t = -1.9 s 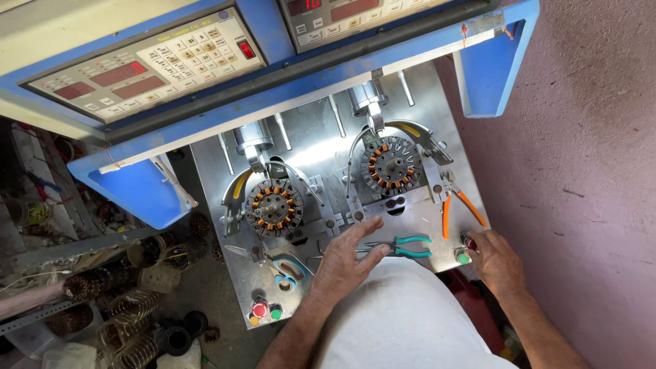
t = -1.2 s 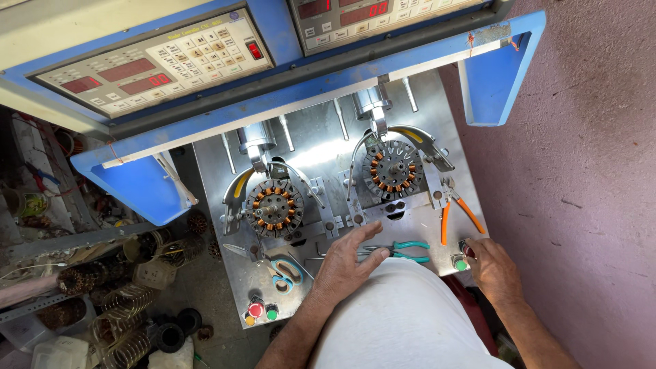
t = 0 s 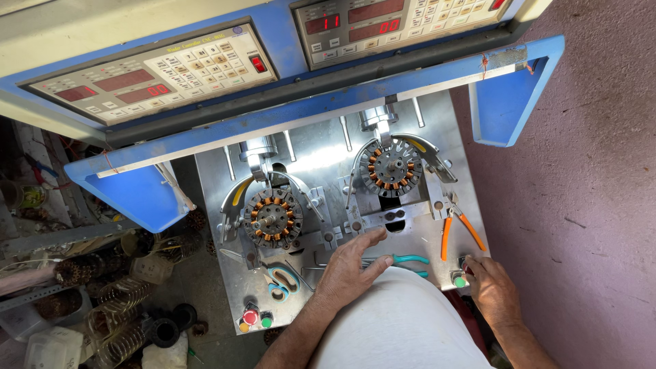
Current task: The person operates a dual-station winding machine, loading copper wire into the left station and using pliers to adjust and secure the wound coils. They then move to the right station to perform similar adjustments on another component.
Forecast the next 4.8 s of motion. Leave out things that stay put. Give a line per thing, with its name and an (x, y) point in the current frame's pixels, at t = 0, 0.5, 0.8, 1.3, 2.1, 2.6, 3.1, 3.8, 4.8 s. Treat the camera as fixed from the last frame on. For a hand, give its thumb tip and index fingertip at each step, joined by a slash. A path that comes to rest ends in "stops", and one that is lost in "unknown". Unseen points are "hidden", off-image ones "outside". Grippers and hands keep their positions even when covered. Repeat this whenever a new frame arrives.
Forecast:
left hand: (392, 260)/(382, 232) (407, 219)/(360, 183) (426, 193)/(362, 169) (426, 188)/(367, 162) (415, 234)/(373, 199) (383, 260)/(351, 219) (377, 259)/(353, 220) (341, 280)/(330, 253) (239, 161)/(239, 156)
right hand: (463, 278)/(467, 261) (470, 184)/(472, 171) (410, 113)/(402, 112) (393, 106)/(386, 110) (473, 284)/(469, 264) (461, 284)/(470, 256) (462, 286)/(475, 256) (408, 257)/(405, 242) (304, 257)/(296, 245)

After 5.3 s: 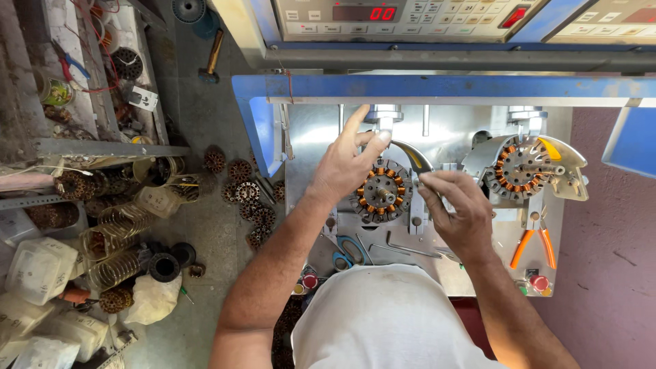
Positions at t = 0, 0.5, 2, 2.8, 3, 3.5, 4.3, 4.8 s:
left hand: (385, 135)/(362, 108) (376, 163)/(381, 133) (407, 252)/(392, 237) (399, 295)/(399, 292) (372, 254)/(380, 261) (373, 248)/(374, 253) (441, 319)/(437, 307) (382, 288)/(376, 282)
right hand: (421, 190)/(422, 178) (419, 128)/(419, 117) (409, 252)/(410, 236) (439, 268)/(437, 259) (426, 254)/(414, 248) (427, 215)/(412, 214) (402, 235)/(390, 235) (380, 206)/(382, 201)

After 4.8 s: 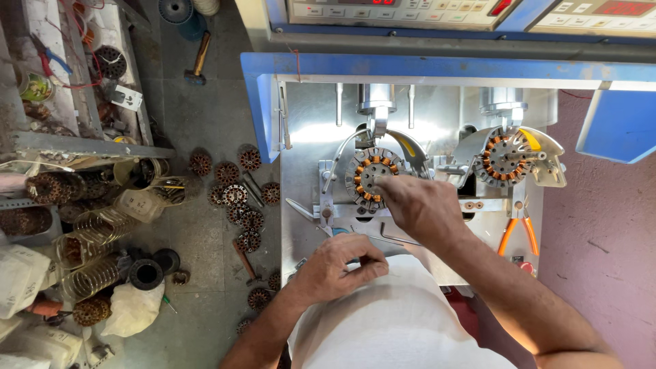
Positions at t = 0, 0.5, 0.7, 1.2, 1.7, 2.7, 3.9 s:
long L-shaped hex key: (401, 240) (401, 240) (401, 240) (401, 240) (401, 240) (390, 248) (394, 242)
left hand: (386, 272)/(380, 267) (365, 258)/(360, 253) (350, 253)/(348, 250) (342, 250)/(339, 245) (338, 253)/(337, 249) (345, 272)/(340, 266) (377, 200)/(367, 183)
right hand: (380, 195)/(382, 191) (382, 175)/(400, 189) (393, 196)/(408, 209) (397, 193)/(411, 206) (395, 194)/(412, 208) (388, 260)/(387, 254) (400, 260)/(397, 257)

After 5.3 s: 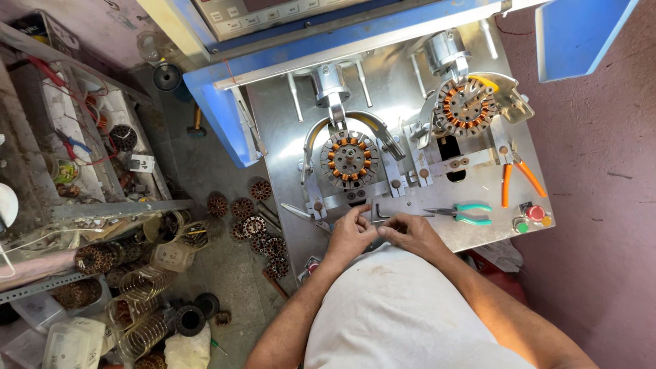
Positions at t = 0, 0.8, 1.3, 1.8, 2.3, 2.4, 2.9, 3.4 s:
long L-shaped hex key: (387, 217) (384, 196) (387, 190) (384, 186) (384, 185) (384, 186) (382, 186) (394, 217)
left hand: (375, 229)/(370, 211) (356, 178)/(340, 165) (360, 178)/(347, 170) (358, 181)/(350, 172) (358, 180)/(344, 167) (359, 180)/(344, 167) (365, 181)/(364, 173) (364, 197)/(366, 192)
right hand: (380, 232)/(385, 231) (384, 208)/(386, 211) (391, 194)/(385, 188) (390, 193)/(384, 184) (386, 194)/(381, 183) (386, 192)/(381, 183) (380, 191)/(379, 177) (396, 223)/(395, 213)

